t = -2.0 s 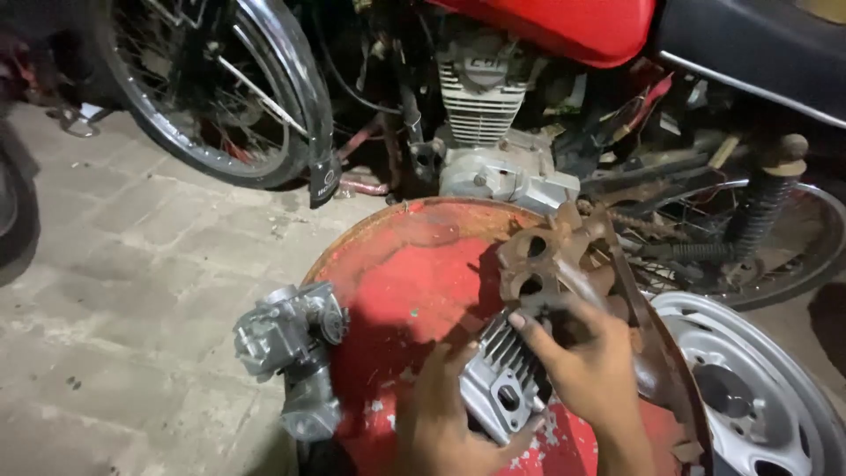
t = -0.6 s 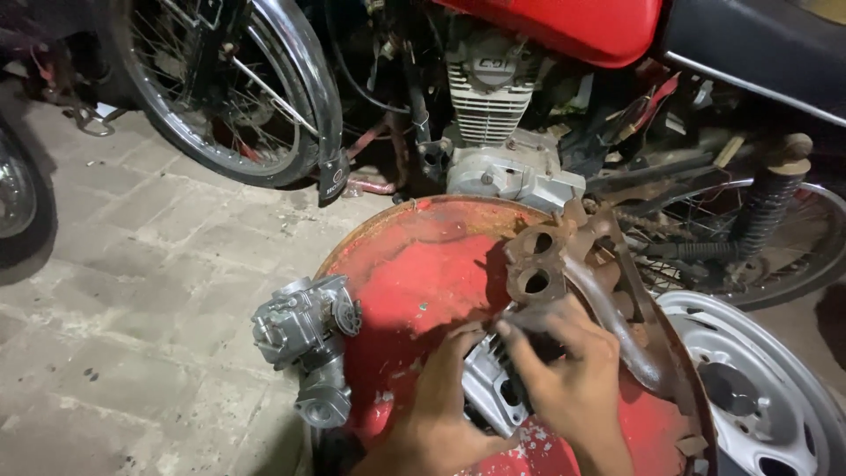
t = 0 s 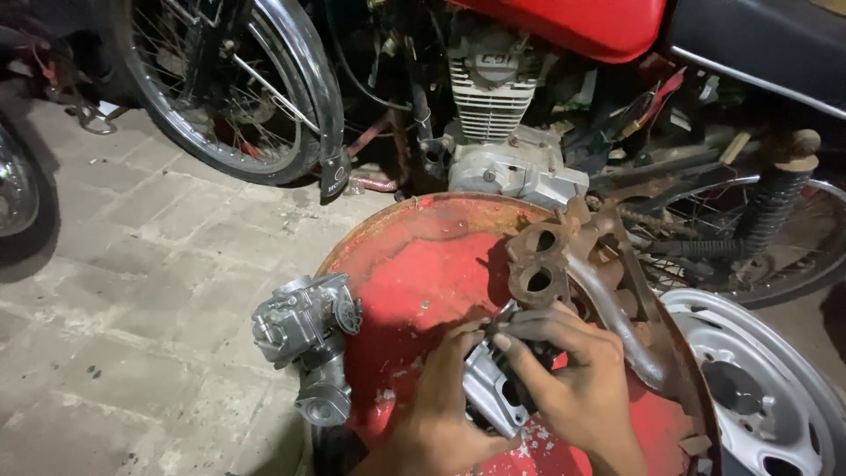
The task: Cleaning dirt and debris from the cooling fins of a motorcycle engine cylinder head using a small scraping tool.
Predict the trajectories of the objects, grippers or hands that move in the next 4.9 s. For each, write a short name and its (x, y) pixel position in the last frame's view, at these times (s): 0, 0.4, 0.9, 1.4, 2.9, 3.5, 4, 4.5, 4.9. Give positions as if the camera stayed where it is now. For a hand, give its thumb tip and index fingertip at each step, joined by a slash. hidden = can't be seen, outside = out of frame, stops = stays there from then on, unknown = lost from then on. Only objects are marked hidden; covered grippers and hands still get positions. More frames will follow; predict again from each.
silver finned cylinder head: (494, 379) (490, 383) (483, 375) (500, 366) (492, 361) (491, 370) (498, 367) stops
small dark gray abrasive scraper: (517, 329) (512, 329) (502, 335) (573, 300) (571, 315) (535, 329) (559, 310) (562, 307) (568, 303)
left hand: (524, 403)/(470, 333) (516, 400)/(473, 336) (520, 420)/(474, 333) (507, 437)/(476, 326) (516, 421)/(469, 315) (523, 438)/(468, 330) (494, 397)/(476, 333) (463, 382)/(473, 341) (484, 393)/(471, 333)
right hand: (496, 339)/(498, 339) (492, 342)/(495, 339) (487, 345)/(492, 348) (553, 305)/(559, 321) (549, 326)/(556, 334) (507, 343)/(516, 347) (536, 322)/(538, 321) (536, 316)/(543, 321) (546, 311)/(564, 311)

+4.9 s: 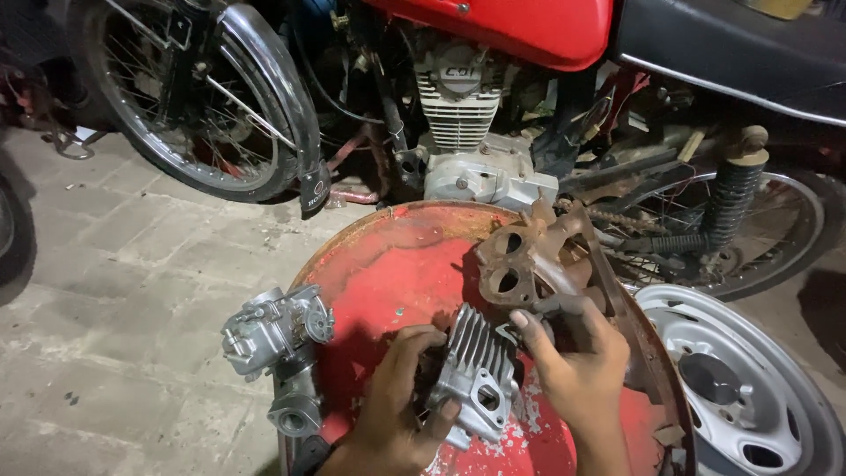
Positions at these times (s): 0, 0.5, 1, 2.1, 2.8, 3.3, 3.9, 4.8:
small dark gray abrasive scraper: (539, 307) (532, 307) (523, 322) (512, 327) (516, 326) (515, 338) (519, 321) (510, 326)
left hand: (454, 401)/(443, 341) (456, 395)/(445, 340) (455, 391)/(443, 339) (449, 398)/(440, 348) (453, 394)/(447, 354) (453, 390)/(448, 351) (454, 394)/(456, 353) (470, 412)/(444, 347)
right hand: (518, 316)/(536, 315) (507, 327)/(521, 319) (500, 338)/(504, 332) (497, 340)/(492, 333) (499, 335)/(509, 343) (494, 360)/(498, 362) (501, 337)/(512, 338) (495, 341)/(495, 345)

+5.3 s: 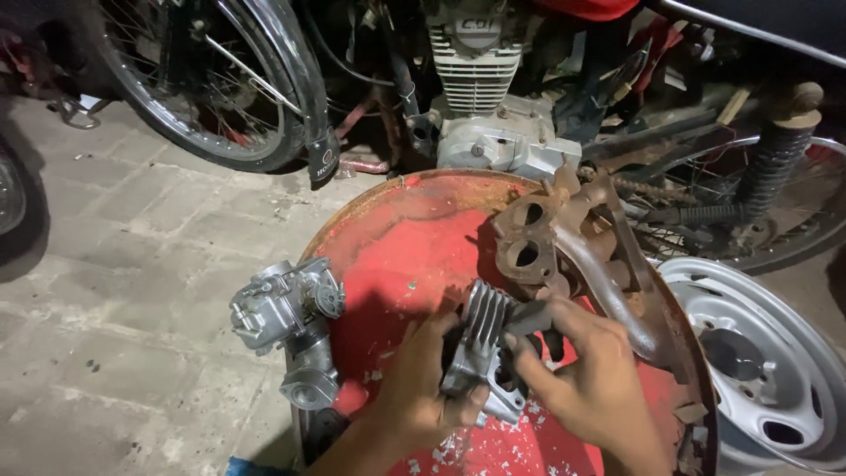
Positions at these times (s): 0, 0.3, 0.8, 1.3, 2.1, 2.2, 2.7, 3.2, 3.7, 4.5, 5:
small dark gray abrasive scraper: (527, 319) (528, 292) (525, 302) (522, 313) (530, 287) (527, 290) (528, 293) (529, 294) (529, 289) (522, 305) (521, 307)
left hand: (487, 386)/(477, 339) (486, 388)/(464, 321) (493, 392)/(482, 346) (494, 382)/(484, 343) (485, 389)/(464, 321) (488, 392)/(480, 345) (485, 392)/(462, 314) (483, 394)/(459, 321) (492, 401)/(458, 321) (507, 396)/(484, 354) (491, 397)/(472, 337)
right hand: (513, 339)/(520, 342) (513, 309)/(516, 309) (516, 323)/(510, 323) (509, 333)/(508, 324) (516, 309)/(516, 301) (507, 322)/(513, 299) (509, 310)/(508, 308) (509, 310)/(509, 303) (512, 302)/(517, 309) (509, 323)/(510, 318) (511, 325)/(510, 313)

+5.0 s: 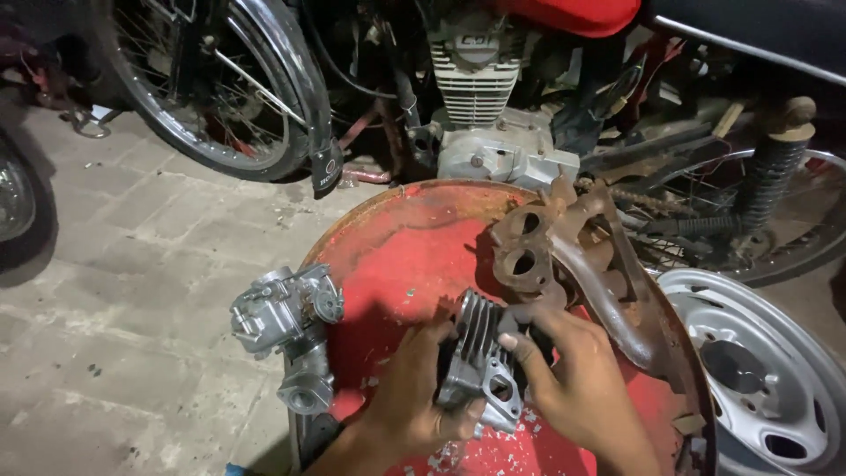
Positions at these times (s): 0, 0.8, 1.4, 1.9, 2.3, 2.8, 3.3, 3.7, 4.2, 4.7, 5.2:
small dark gray abrasive scraper: (516, 317) (523, 294) (517, 303) (519, 304) (516, 309) (510, 309) (513, 307) (511, 308) (512, 309) stops
left hand: (486, 407)/(468, 347) (475, 409)/(449, 332) (473, 404)/(455, 346) (476, 403)/(458, 339) (470, 405)/(452, 337) (468, 404)/(445, 334) (471, 403)/(449, 334) stops
right hand: (506, 336)/(506, 324) (505, 309)/(511, 309) (507, 320)/(502, 307) (506, 320)/(503, 318) (518, 325)/(496, 317) (510, 324)/(492, 317) (508, 320)/(506, 325) (507, 321)/(499, 319) (500, 341)/(494, 314) (502, 322)/(502, 307) (507, 320)/(504, 319)

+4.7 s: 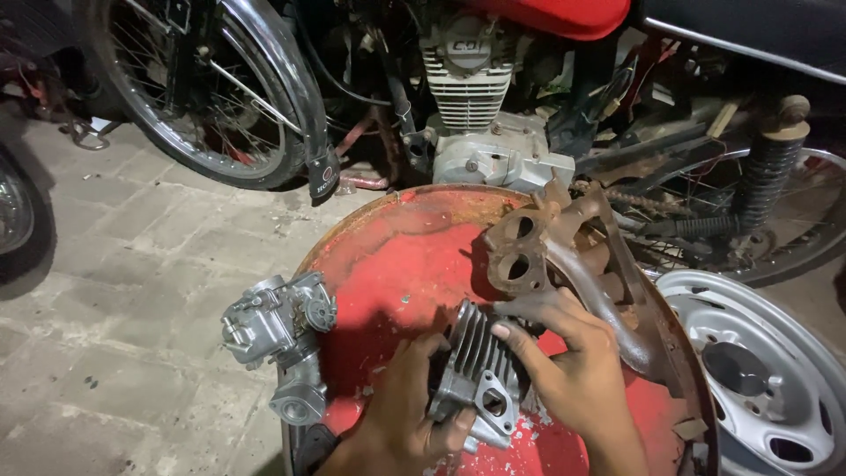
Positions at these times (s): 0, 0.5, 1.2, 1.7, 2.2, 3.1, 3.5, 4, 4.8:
small dark gray abrasive scraper: (514, 309) (513, 315) (526, 307) (515, 311) (516, 309) (503, 330) (509, 327) (508, 329) (513, 319)
left hand: (469, 414)/(447, 344) (470, 416)/(449, 344) (470, 416)/(448, 343) (473, 411)/(447, 340) (471, 420)/(447, 346) (474, 420)/(462, 350) (474, 425)/(462, 355) (472, 427)/(452, 348) (475, 426)/(457, 341)
right hand: (496, 330)/(496, 315) (502, 328)/(499, 326) (508, 317)/(514, 327) (498, 317)/(521, 342) (502, 315)/(540, 343) (488, 346)/(495, 346) (492, 348)/(494, 338) (497, 347)/(498, 335) (504, 332)/(493, 324)

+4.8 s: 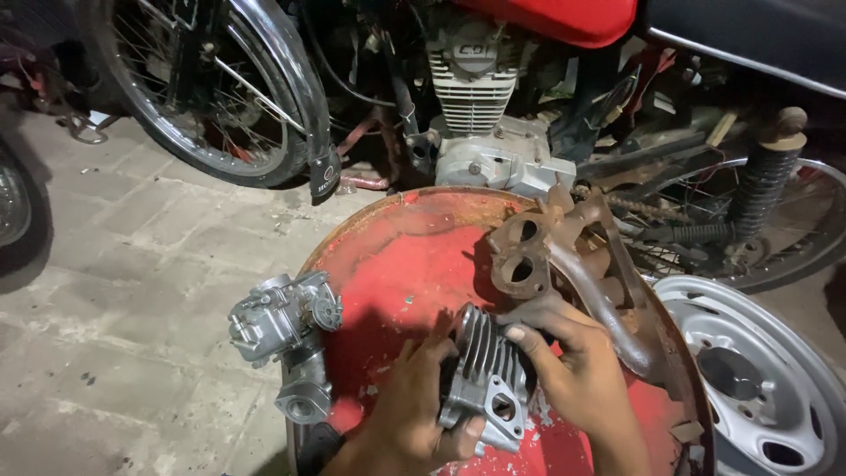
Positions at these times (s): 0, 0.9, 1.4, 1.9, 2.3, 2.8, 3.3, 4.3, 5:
silver finned cylinder head: (488, 378) (488, 381) (481, 379) (480, 378) (483, 382) (491, 383) (481, 386) (488, 385) (493, 402)
small dark gray abrasive scraper: (517, 319) (512, 326) (518, 322) (522, 330) (528, 321) (545, 322) (497, 299) (505, 320) (515, 345)
left hand: (480, 424)/(461, 340) (480, 423)/(466, 352) (478, 422)/(457, 345) (484, 419)/(468, 348) (486, 428)/(484, 371) (485, 433)/(456, 353) (483, 434)/(459, 333) (483, 434)/(473, 363) (491, 444)/(485, 370)
right hand: (509, 331)/(498, 324) (500, 337)/(503, 329) (508, 335)/(504, 329) (512, 341)/(510, 346) (512, 329)/(522, 348) (523, 327)/(522, 340) (491, 322)/(505, 280) (497, 338)/(497, 330) (507, 363)/(506, 355)

